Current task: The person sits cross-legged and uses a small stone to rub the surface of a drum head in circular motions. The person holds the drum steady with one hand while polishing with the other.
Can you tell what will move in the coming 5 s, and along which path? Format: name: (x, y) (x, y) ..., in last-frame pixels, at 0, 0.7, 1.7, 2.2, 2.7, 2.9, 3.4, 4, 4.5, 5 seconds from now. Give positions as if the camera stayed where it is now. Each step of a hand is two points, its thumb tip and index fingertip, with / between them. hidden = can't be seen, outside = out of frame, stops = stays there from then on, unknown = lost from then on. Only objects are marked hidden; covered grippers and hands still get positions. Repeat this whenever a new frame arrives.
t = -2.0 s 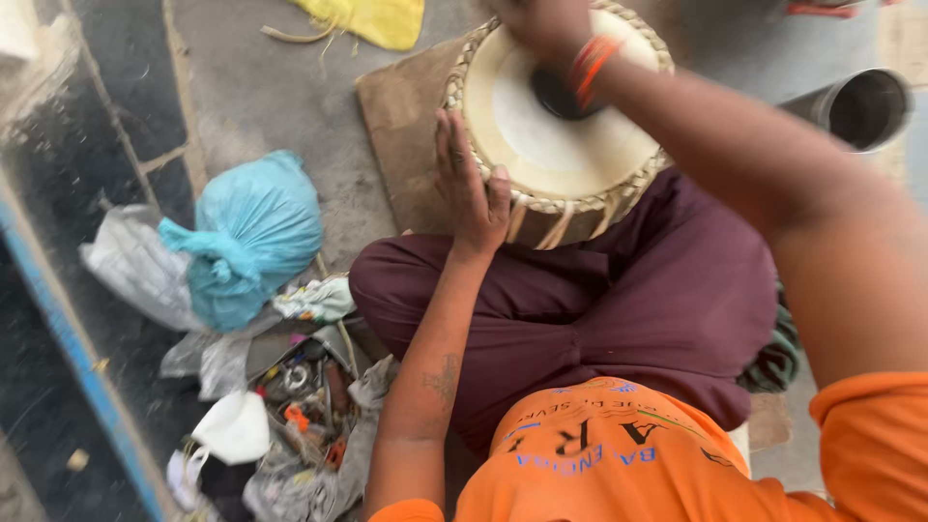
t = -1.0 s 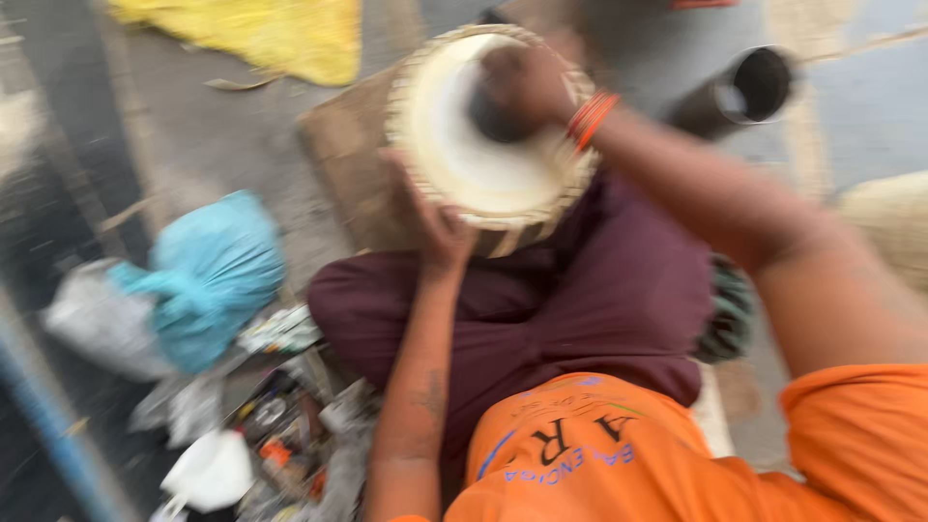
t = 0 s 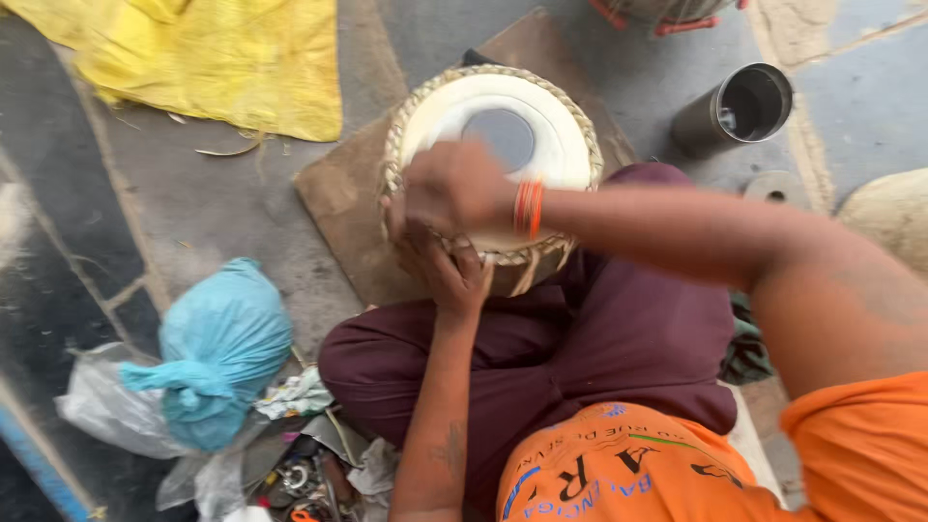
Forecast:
tabla drum with cream head and black centre: (493, 171) (498, 166) (500, 154) (494, 125) (491, 146) (485, 149) (477, 151) (483, 149) (480, 181) (490, 165)
small dark polishing stone: hidden hidden (625, 148) (624, 137) (622, 141) (618, 146) (607, 142) (606, 144) (608, 139) (594, 168)
left hand: (468, 233)/(411, 196) (448, 241)/(397, 206) (451, 242)/(402, 200) (451, 213)/(401, 175) (433, 234)/(383, 195) (426, 238)/(378, 202) (502, 224)/(422, 191) (527, 249)/(445, 207) (582, 226)/(515, 178) (518, 253)/(464, 211)
right hand: (472, 80)/(488, 78) (522, 63)/(545, 68) (586, 111)/(593, 117) (588, 95)/(572, 98) (584, 100)/(585, 113) (577, 107)/(578, 123) (570, 95)/(569, 116) (572, 94)/(570, 120) (616, 76)/(607, 96) (596, 177)/(584, 152)

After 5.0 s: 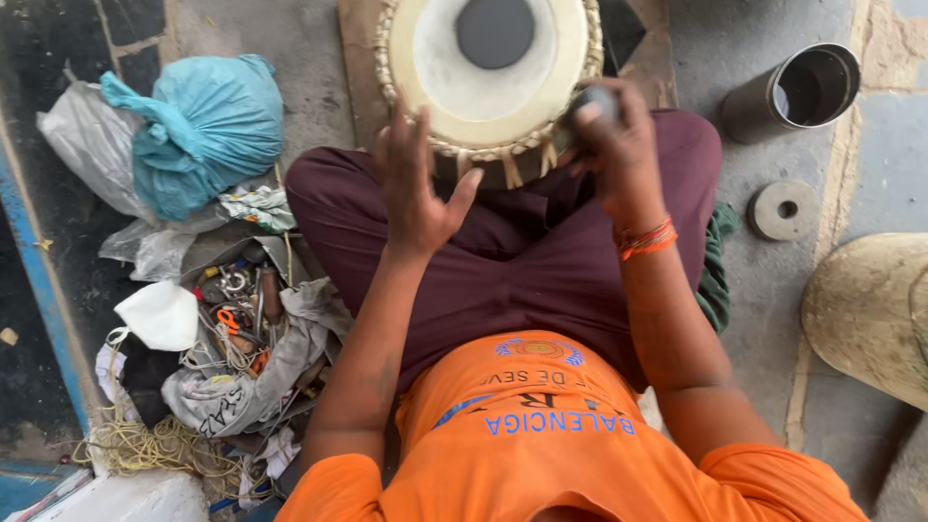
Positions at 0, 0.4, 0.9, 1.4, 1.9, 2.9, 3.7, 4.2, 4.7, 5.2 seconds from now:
tabla drum with cream head and black centre: (489, 61) (489, 80) (476, 83) (476, 83) (512, 91) (501, 88) (522, 57) (495, 34) (504, 13) outside
small dark polishing stone: (590, 110) (427, 172) (592, 162) (585, 159) (526, 156) (447, 180) (429, 71) hidden hidden hidden
left hand: (495, 177)/(456, 111) (467, 177)/(391, 118) (508, 197)/(461, 116) (500, 166)/(420, 99) (457, 154)/(432, 76) (459, 168)/(422, 108) (420, 35)/(427, 14) outside (422, 2)/outside outside
right hand: (588, 118)/(588, 93) (425, 181)/(409, 150) (567, 157)/(580, 121) (572, 170)/(582, 135) (510, 176)/(522, 128) (445, 191)/(432, 157) (503, 156)/(501, 76) (545, 61)/outside (529, 39)/outside (526, 33)/outside

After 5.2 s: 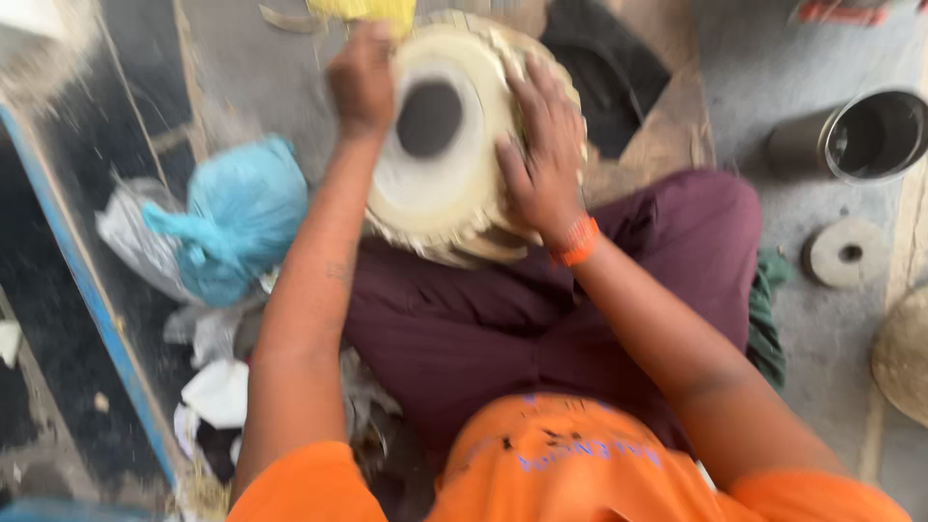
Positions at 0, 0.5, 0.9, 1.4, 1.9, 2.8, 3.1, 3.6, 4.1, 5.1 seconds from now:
tabla drum with cream head and black centre: (461, 139) (464, 139) (461, 132) (473, 145) (465, 160) (457, 162) (480, 168) (476, 157) (475, 162) (466, 148)
left hand: (409, 39)/(405, 46) (452, 5)/(458, 13) outside (458, 45)/(451, 49) (469, 99)/(459, 108) (460, 67)/(450, 73) (447, 89)/(446, 89) (489, 97)/(484, 96) (456, 73)/(446, 79) (470, 68)/(453, 77)
right hand: (489, 131)/(508, 62) (504, 131)/(528, 63) (507, 135)/(531, 64) (513, 142)/(538, 79) (542, 117)/(532, 56) (533, 137)/(551, 75) (545, 145)/(553, 90) (554, 144)/(559, 93) (557, 141)/(558, 90) (561, 153)/(563, 103)

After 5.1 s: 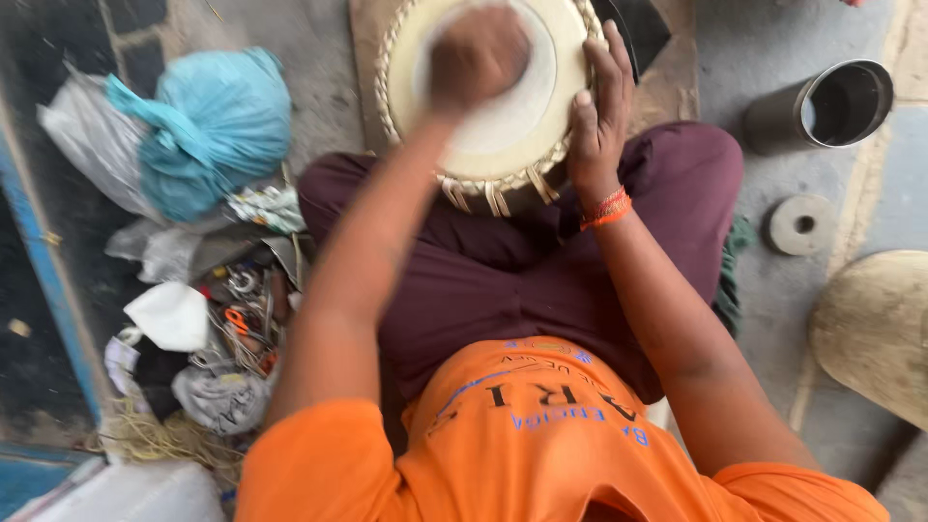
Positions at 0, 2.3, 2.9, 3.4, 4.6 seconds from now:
tabla drum with cream head and black centre: (489, 87) (486, 84) (494, 106) (507, 93) (514, 107)
left hand: (497, 12)/(476, 19) (493, 7)/(488, 10) outside (572, 11)/outside (461, 81)/(422, 37)
right hand: (586, 105)/(593, 56) (591, 102)/(598, 54) (574, 129)/(587, 80) (537, 118)/(564, 51) (514, 12)/(517, 9)

